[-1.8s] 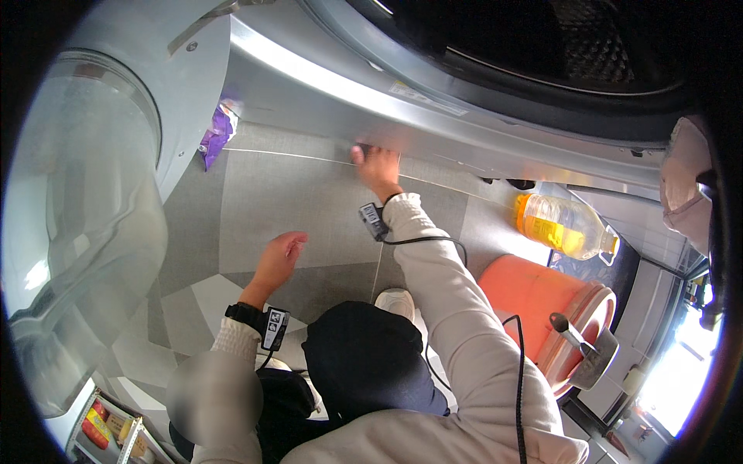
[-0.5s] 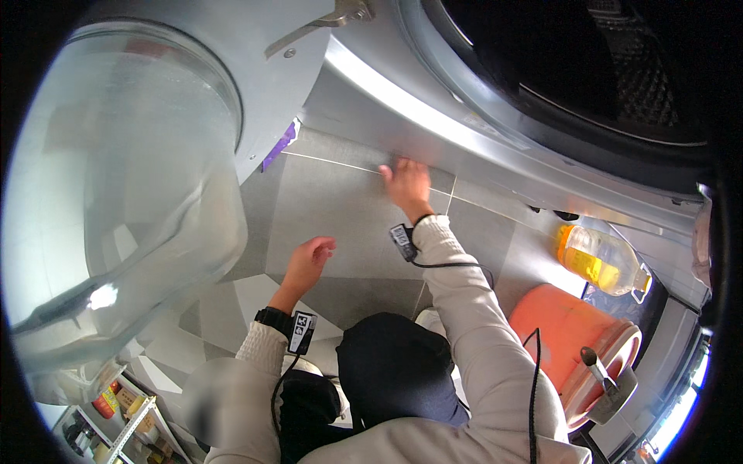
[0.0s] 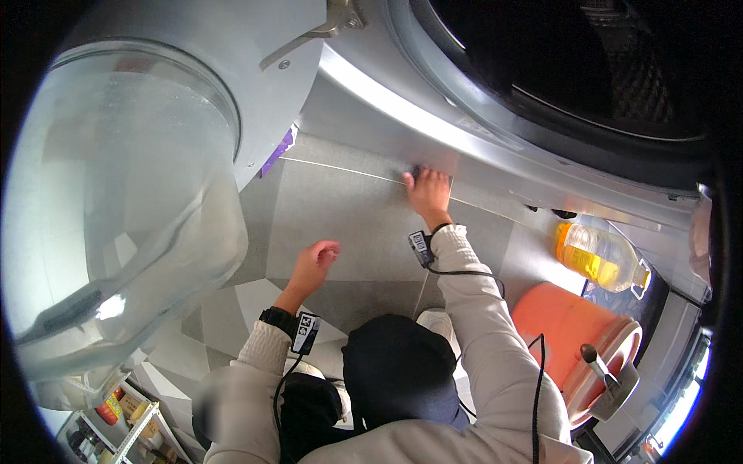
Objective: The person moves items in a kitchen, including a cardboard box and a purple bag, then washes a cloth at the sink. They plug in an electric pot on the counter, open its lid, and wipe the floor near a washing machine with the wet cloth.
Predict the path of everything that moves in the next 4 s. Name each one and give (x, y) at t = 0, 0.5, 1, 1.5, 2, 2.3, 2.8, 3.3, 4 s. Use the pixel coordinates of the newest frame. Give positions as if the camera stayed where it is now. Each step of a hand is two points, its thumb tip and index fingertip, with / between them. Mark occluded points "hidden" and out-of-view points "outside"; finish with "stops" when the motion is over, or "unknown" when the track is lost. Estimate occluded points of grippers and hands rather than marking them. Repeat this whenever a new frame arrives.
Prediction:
white cleaning cloth: hidden hidden hidden hidden (376, 163) (368, 218) (369, 227) (432, 207) hidden
left hand: (331, 252)/(336, 247) (326, 257)/(332, 253) (314, 258)/(321, 252) (314, 263)/(319, 258) (313, 253)/(319, 249) (322, 223)/(355, 225) (337, 223)/(358, 208) (354, 231)/(363, 215) (345, 242)/(356, 232)
right hand: (395, 173)/(416, 158) (288, 166)/(311, 138) (315, 159)/(339, 141) (283, 164)/(297, 135) (384, 185)/(377, 166) (393, 211)/(378, 207) (400, 205)/(367, 214) (435, 208)/(433, 203) (474, 181)/(490, 170)

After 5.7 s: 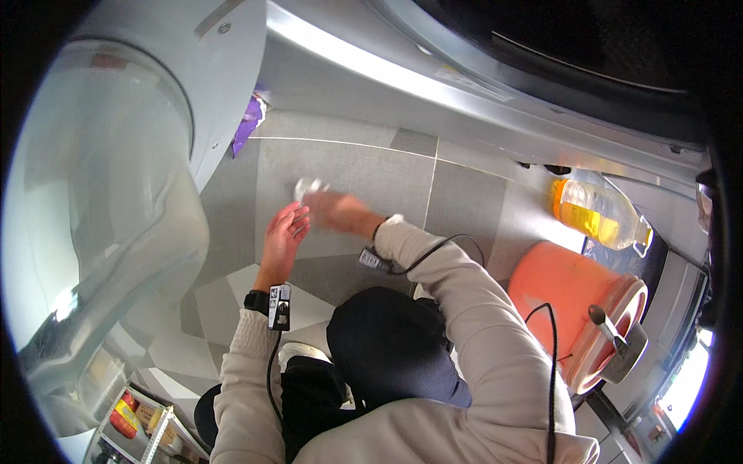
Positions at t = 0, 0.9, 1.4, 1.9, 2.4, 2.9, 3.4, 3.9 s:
white cleaning cloth: (310, 189) (533, 328) hidden outside outside outside outside outside
left hand: (289, 213)/(297, 203) (332, 333)/(338, 325) (296, 430)/(296, 423) unknown
right hand: (326, 210)/(319, 201) (556, 333)/(553, 334) unknown

